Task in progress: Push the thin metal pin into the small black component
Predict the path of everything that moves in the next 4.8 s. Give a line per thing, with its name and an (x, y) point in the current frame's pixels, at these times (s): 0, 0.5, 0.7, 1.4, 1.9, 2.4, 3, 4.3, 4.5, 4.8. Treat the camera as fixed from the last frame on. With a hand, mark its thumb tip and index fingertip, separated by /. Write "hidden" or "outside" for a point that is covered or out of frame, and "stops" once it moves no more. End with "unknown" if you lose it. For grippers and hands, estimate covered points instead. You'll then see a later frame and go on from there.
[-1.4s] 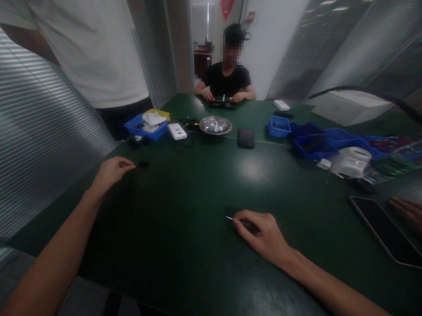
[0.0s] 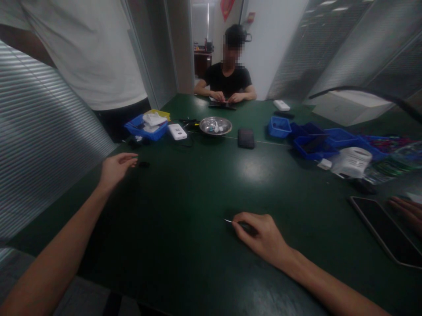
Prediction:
small black component: (144, 164) (144, 164) (144, 164) (144, 164) (144, 165) (209, 205) (219, 214) (218, 214) (202, 210) (152, 166)
left hand: (138, 161)/(137, 156) (143, 163)/(143, 159) (145, 165)/(145, 161) (145, 165)/(145, 160) (145, 164)/(146, 163) (210, 208)/(213, 205) (220, 221)/(224, 216) (218, 222)/(225, 218) (195, 209)/(205, 207) (152, 169)/(154, 164)

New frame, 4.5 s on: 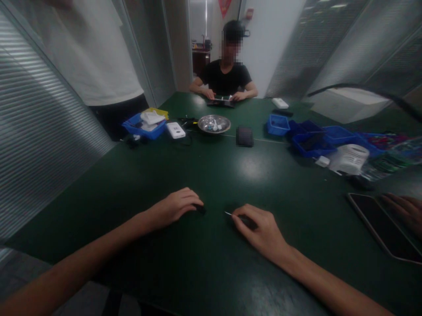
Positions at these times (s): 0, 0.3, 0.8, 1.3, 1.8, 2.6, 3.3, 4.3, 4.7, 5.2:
small black component: (200, 208) (151, 164) (143, 163) (143, 163) (143, 163) (144, 162) (184, 183) (218, 213) stops
left hand: (194, 207)/(204, 205) (151, 168)/(153, 163) (136, 167)/(132, 167) (138, 161)/(136, 156) (144, 162)/(142, 157) (144, 163)/(143, 161) (183, 186)/(184, 183) (221, 221)/(225, 215) (221, 221)/(225, 216) (222, 221)/(228, 212)

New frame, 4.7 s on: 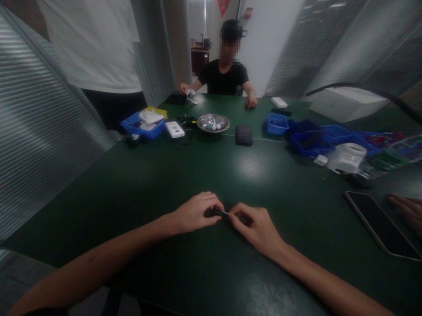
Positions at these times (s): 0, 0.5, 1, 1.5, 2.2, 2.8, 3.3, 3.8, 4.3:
thin metal pin tool: (228, 213) (226, 214) (228, 215) (237, 202) (246, 199) (248, 200) stops
small black component: (219, 212) (219, 212) (218, 212) (218, 213) (155, 165) (148, 165) stops
left hand: (220, 220)/(225, 214) (221, 220)/(227, 211) (219, 220)/(227, 201) (221, 221)/(222, 213) (158, 170)/(159, 164) (140, 163)/(140, 154) (137, 160)/(136, 158) (139, 158)/(138, 155) (142, 159)/(141, 154)
right hand: (231, 215)/(230, 221) (230, 216)/(229, 220) (232, 219)/(232, 225) (241, 206)/(241, 211) (252, 204)/(249, 206) stops

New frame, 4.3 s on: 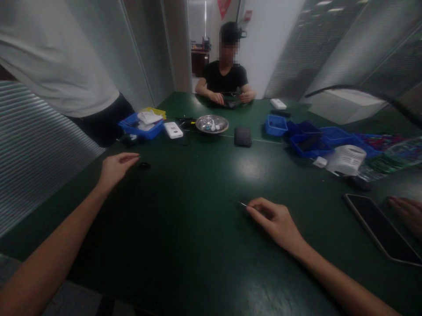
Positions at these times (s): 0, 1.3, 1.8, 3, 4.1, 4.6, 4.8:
thin metal pin tool: (245, 205) (244, 206) (244, 204) (242, 207) (225, 225) stops
small black component: (144, 165) (144, 165) (146, 166) (170, 173) (217, 219) stops
left hand: (138, 160)/(137, 155) (146, 165)/(147, 161) (145, 167)/(146, 163) (169, 179)/(175, 175) (220, 228)/(224, 215) (219, 229)/(228, 212) (218, 228)/(227, 211)
right hand: (249, 209)/(247, 210) (248, 210)/(246, 210) (249, 209)/(246, 210) (246, 211)/(243, 212) (230, 228)/(228, 229) (229, 227)/(228, 231) (227, 226)/(226, 229)

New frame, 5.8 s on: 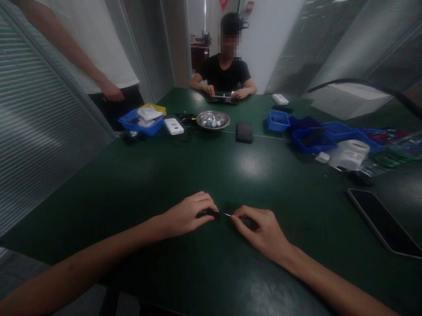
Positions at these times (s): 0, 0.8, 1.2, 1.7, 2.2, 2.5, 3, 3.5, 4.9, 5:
thin metal pin tool: (230, 215) (243, 211) (242, 210) (241, 210) (242, 211) (242, 211) (241, 211) (241, 212) (228, 222) (229, 223)
small black component: (216, 215) (154, 160) (156, 160) (156, 160) (156, 160) (156, 160) (156, 160) (157, 159) (220, 220) (220, 220)
left hand: (213, 219)/(220, 215) (152, 166)/(148, 160) (146, 167)/(141, 168) (146, 161)/(146, 158) (154, 159)/(153, 155) (157, 161)/(156, 157) (156, 160)/(155, 157) (155, 164)/(159, 160) (226, 227)/(230, 222) (226, 227)/(230, 222)
right hand: (235, 218)/(233, 223) (248, 213)/(246, 217) (247, 213)/(244, 217) (246, 214)/(244, 218) (246, 214)/(244, 218) (246, 213)/(245, 218) (245, 214)/(244, 219) (246, 215)/(244, 219) (234, 225)/(232, 231) (233, 226)/(232, 232)

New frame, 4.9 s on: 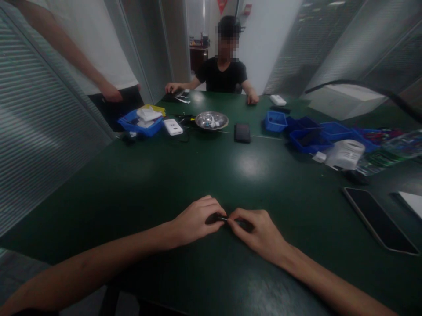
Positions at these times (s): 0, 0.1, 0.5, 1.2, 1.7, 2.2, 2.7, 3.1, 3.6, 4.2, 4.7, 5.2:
small black component: (218, 218) (218, 218) (203, 232) (150, 156) (146, 160) (145, 159) (145, 159) (145, 159) (145, 159) (145, 159) (146, 159) (212, 210)
left hand: (224, 224)/(228, 220) (224, 224)/(228, 219) (198, 234)/(210, 232) (150, 161)/(151, 156) (153, 165)/(156, 164) (138, 156)/(138, 154) (141, 158)/(142, 154) (141, 157)/(142, 154) (141, 160)/(144, 157) (145, 162)/(146, 160) (149, 157)/(146, 155) (213, 213)/(214, 208)

